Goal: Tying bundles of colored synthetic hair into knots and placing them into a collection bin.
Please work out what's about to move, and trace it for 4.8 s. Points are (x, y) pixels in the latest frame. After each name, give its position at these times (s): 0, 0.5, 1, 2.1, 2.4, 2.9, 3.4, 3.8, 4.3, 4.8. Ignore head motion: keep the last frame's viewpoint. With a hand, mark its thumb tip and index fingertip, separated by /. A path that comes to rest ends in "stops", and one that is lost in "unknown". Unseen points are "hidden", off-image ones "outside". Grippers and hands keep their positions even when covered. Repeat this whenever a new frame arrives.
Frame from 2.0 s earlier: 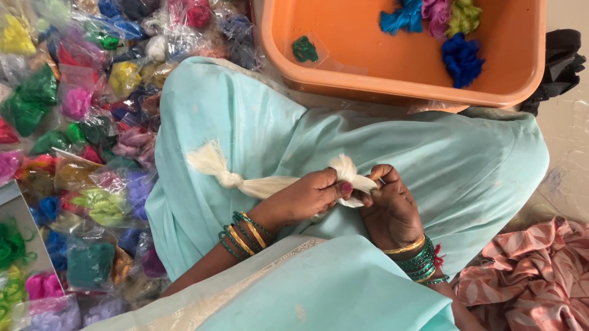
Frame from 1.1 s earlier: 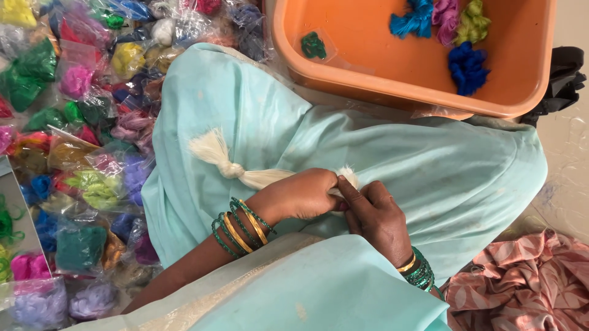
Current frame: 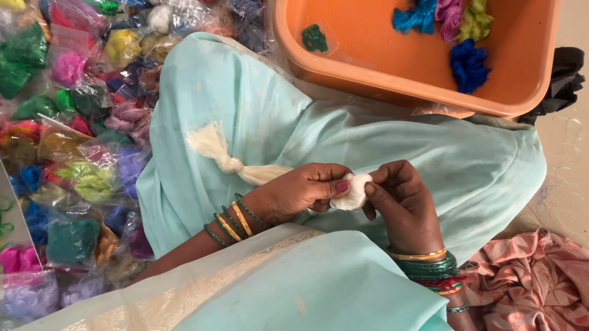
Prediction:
cream synthetic hair bundle: (281, 175) (282, 179) (282, 179) (446, 210) (440, 195) (559, 281) (443, 204) (460, 224) (369, 204) (392, 153)
left hand: (348, 184)/(357, 193) (345, 175)/(361, 176) (346, 182)/(352, 175) (338, 192)/(342, 174) (336, 162)/(345, 152) (574, 212)/outside (355, 173)/(361, 168) (440, 205)/(467, 190) (293, 189)/(312, 154) (352, 173)/(356, 189)
right hand: (371, 186)/(375, 179) (367, 196)/(369, 177) (395, 190)/(391, 178) (564, 244)/(564, 234) (546, 238)/(539, 228) outside (533, 243)/(509, 214) (458, 236)/(496, 139) (455, 230)/(439, 210) (493, 208)/(487, 185)

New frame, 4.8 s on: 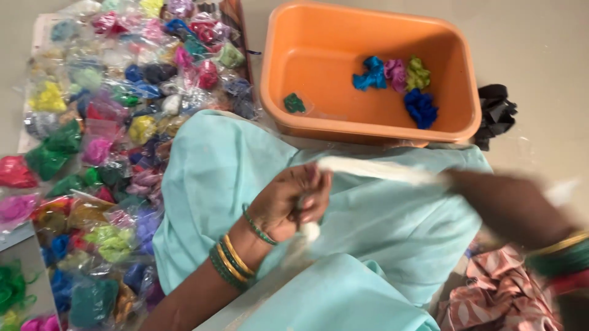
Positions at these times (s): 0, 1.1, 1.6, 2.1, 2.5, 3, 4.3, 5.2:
cream synthetic hair bundle: (359, 168) (332, 219) (332, 206) (337, 211) (336, 216) (342, 206) (327, 194) (326, 193)
left hand: (326, 185)/(333, 199) (339, 247)/(332, 246) (335, 226)/(344, 223) (339, 218)/(340, 210) (326, 200)/(340, 203) (315, 206)/(308, 186) (329, 206)/(347, 202) (332, 212)/(342, 219)
right hand: (455, 200)/(445, 183) (356, 226)/(325, 201) (347, 219)/(335, 195) (357, 220)/(348, 209) (352, 209)/(351, 189) (397, 209)/(391, 194) (344, 206)/(324, 193) (340, 225)/(319, 195)

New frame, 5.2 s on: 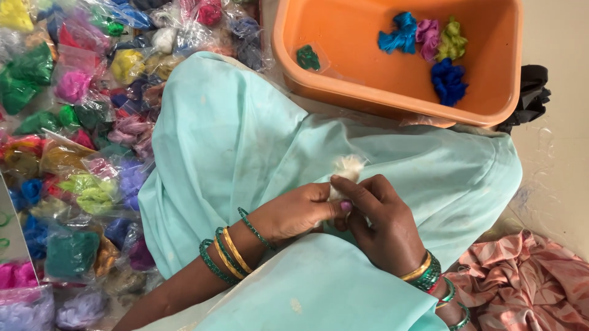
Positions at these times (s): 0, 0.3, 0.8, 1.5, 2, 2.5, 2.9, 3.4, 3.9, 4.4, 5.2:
cream synthetic hair bundle: (344, 179) (340, 194) (340, 196) (352, 194) (368, 182) (343, 147) (405, 134) (394, 122) (388, 30) (377, 39) (377, 39)
left hand: (348, 202)/(355, 210) (351, 211)/(343, 188) (340, 190)/(346, 191) (349, 191)/(347, 184) (357, 192)/(362, 175) (324, 135)/(341, 131) (395, 150)/(403, 122) (352, 160)/(354, 118) (258, 101)/(235, 80) (256, 100)/(235, 81) (311, 159)/(311, 150)
right hand: (353, 216)/(337, 181) (360, 205)/(352, 185) (356, 203)/(361, 190) (369, 198)/(366, 185) (385, 189)/(391, 169) (348, 198)/(349, 166) (403, 160)/(433, 121) (398, 122)/(400, 109) (381, 45)/(384, 31) (365, 84)/(376, 58) (359, 168)/(371, 142)

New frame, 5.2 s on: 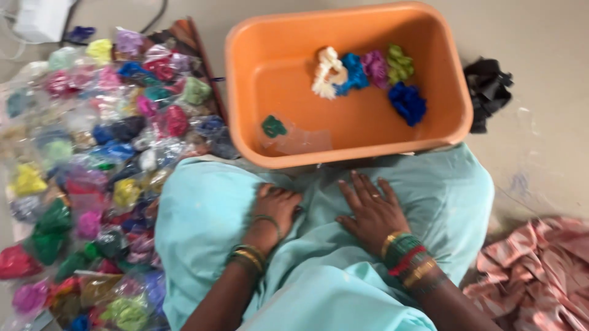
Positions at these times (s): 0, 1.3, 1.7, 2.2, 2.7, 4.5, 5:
bag of teal hair: outside outside outside outside outside outside (169, 323)
left hand: (297, 211)/(296, 202) (302, 213)/(298, 214) (300, 213)/(298, 213) (302, 207)/(297, 211) (301, 205)/(295, 210) outside unknown
right hand: (339, 215)/(344, 183) (306, 221)/(313, 223) (307, 220)/(315, 224) (306, 218)/(314, 222) (306, 217)/(315, 220) (309, 211)/(322, 218) (308, 211)/(320, 214)

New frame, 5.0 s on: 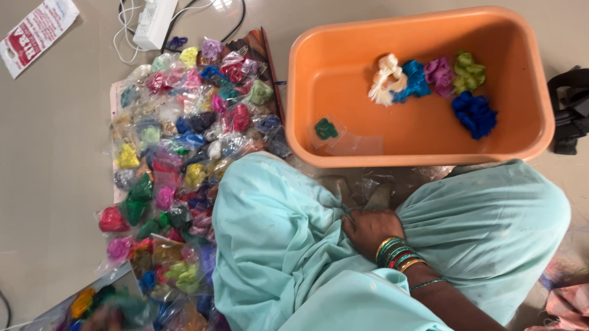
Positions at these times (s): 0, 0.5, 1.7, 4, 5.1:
bag of teal hair: (208, 271) (307, 218) (166, 302) (143, 314) (143, 314)
bag of lavender hair: hidden hidden hidden outside (138, 249)
right hand: (343, 219)/(356, 224) (342, 229)/(331, 210) (332, 232)/(324, 217) (326, 229)/(319, 217) (324, 232)/(316, 218)

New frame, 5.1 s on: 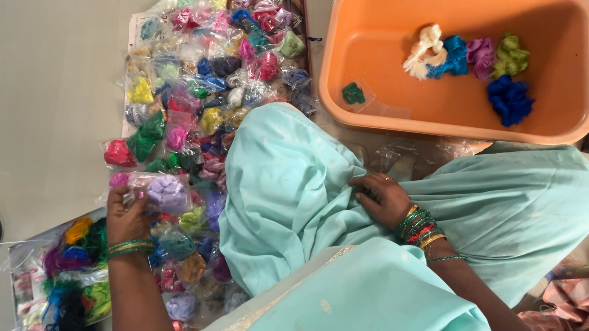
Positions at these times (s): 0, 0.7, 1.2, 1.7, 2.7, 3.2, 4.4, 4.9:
bag of lavender hair: (164, 193) (185, 180) (176, 171) (178, 190) (191, 184) (177, 182) (132, 176) (63, 136)
left hand: (141, 193)/(130, 190) (163, 173)/(159, 172) (138, 172)/(130, 173) (160, 178)/(152, 178) (197, 187)/(181, 184) (187, 189)/(169, 172) (48, 164)/(62, 158) (98, 120)/(40, 112)

